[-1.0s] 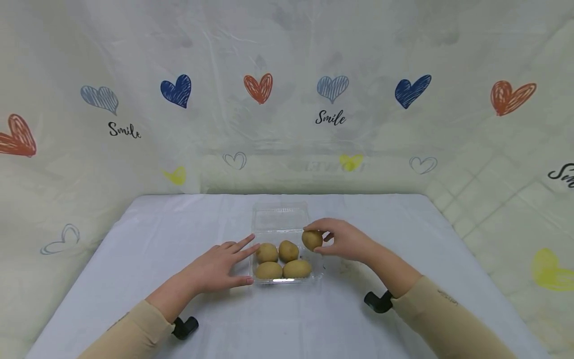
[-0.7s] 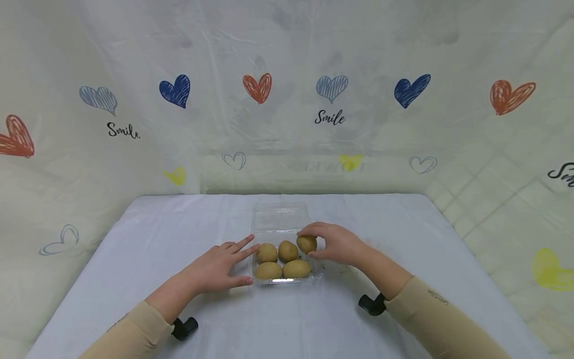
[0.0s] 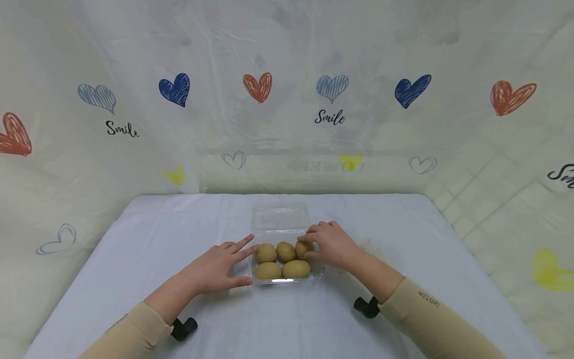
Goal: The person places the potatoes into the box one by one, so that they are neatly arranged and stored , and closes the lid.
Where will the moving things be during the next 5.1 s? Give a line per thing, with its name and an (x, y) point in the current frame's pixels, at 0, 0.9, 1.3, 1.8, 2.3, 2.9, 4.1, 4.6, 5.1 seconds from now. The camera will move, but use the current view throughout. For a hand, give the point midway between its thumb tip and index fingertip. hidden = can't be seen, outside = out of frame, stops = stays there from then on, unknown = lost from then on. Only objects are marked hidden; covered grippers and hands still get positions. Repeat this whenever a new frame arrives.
left hand: (263, 265) (262, 264) (259, 246) (258, 236) (261, 234) (260, 233) (255, 242) (257, 246) (259, 255)
right hand: (310, 252) (314, 243) (319, 236) (322, 235) (318, 235) (318, 232) (328, 243) (330, 248) (328, 253)

